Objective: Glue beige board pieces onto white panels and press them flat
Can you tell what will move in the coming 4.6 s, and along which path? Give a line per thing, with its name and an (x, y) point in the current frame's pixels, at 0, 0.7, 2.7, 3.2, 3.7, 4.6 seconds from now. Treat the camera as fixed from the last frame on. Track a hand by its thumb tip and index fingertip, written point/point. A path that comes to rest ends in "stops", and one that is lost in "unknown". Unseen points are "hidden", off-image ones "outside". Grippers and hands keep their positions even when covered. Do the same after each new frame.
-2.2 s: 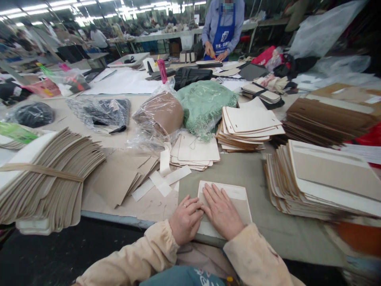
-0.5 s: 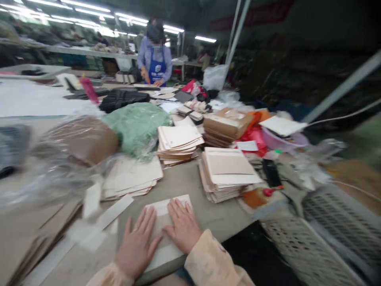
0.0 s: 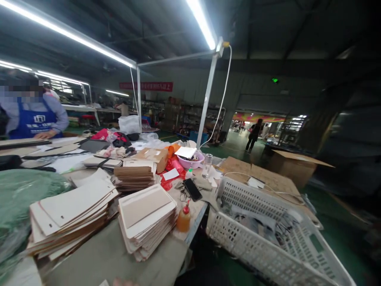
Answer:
white panel with beige board and strip attached: outside outside (149, 207) stops
amber glue bottle with red nozzle: (183, 220) (183, 220) hidden hidden (187, 269) outside

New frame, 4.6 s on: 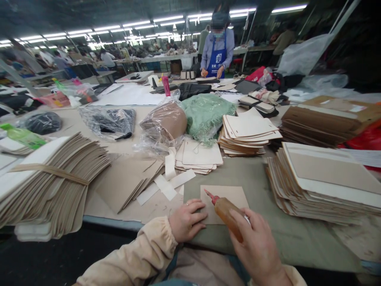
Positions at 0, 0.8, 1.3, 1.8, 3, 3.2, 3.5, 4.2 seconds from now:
amber glue bottle with red nozzle: (230, 214) (256, 216) (239, 212) (256, 222) (267, 232) (297, 233) (296, 237) (308, 264)
left hand: (204, 226)/(210, 217) (202, 222)/(209, 216) (201, 222)/(209, 217) (197, 219)/(202, 218) stops
right hand: (236, 224)/(229, 211) (261, 225)/(253, 214) (245, 223)/(236, 211) (258, 228)/(260, 218) (270, 241)/(274, 228) (299, 239)/(302, 228) (302, 246)/(301, 235) (314, 274)/(315, 255)

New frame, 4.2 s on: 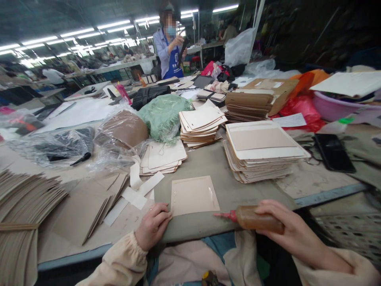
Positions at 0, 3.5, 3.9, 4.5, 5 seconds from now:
beige board piece: (194, 195) (207, 196) (192, 207) (195, 204) (198, 198)
amber glue bottle with red nozzle: (257, 219) (310, 182) stops
left hand: (168, 217)/(172, 217) (166, 200)/(169, 210) (160, 212)/(156, 220) (165, 205)/(161, 213) (170, 197)/(168, 204)
right hand: (260, 225)/(259, 211) (217, 231)/(200, 212) unknown

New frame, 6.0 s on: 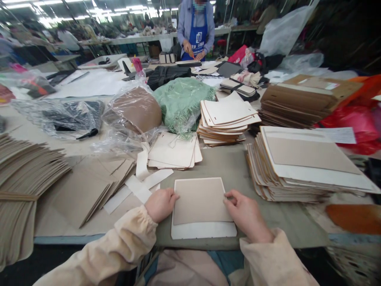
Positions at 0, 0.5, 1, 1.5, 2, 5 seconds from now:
left hand: (177, 195)/(171, 201) (177, 195)/(172, 200) (177, 196)/(172, 199) (177, 195)/(173, 197) (177, 197)/(174, 198) (176, 233)/(183, 223)
right hand: (227, 199)/(224, 197) (226, 200)/(225, 198) (226, 200)/(225, 198) (226, 199)/(225, 197) (217, 198)/(215, 189) unknown

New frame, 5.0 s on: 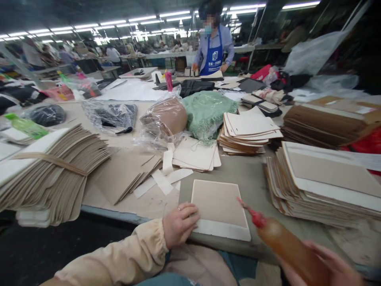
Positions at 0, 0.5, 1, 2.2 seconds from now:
amber glue bottle with red nozzle: hidden (220, 208) (226, 208) (206, 205)

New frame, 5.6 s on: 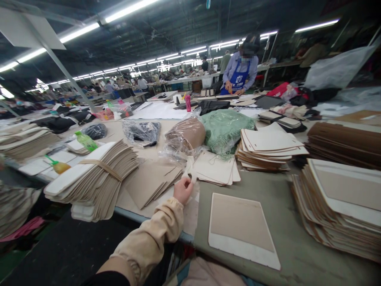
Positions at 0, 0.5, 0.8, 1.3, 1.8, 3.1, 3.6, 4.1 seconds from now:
white fabric strip: (188, 175) (190, 178) (175, 164) (246, 261) (238, 207) (237, 203) stops
left hand: (193, 184)/(193, 184) (192, 179)/(190, 180) (181, 169)/(180, 168) (240, 263)/(241, 262) (221, 200)/(216, 204) (213, 225)/(218, 223) (212, 225)/(217, 223) (214, 221)/(218, 219)

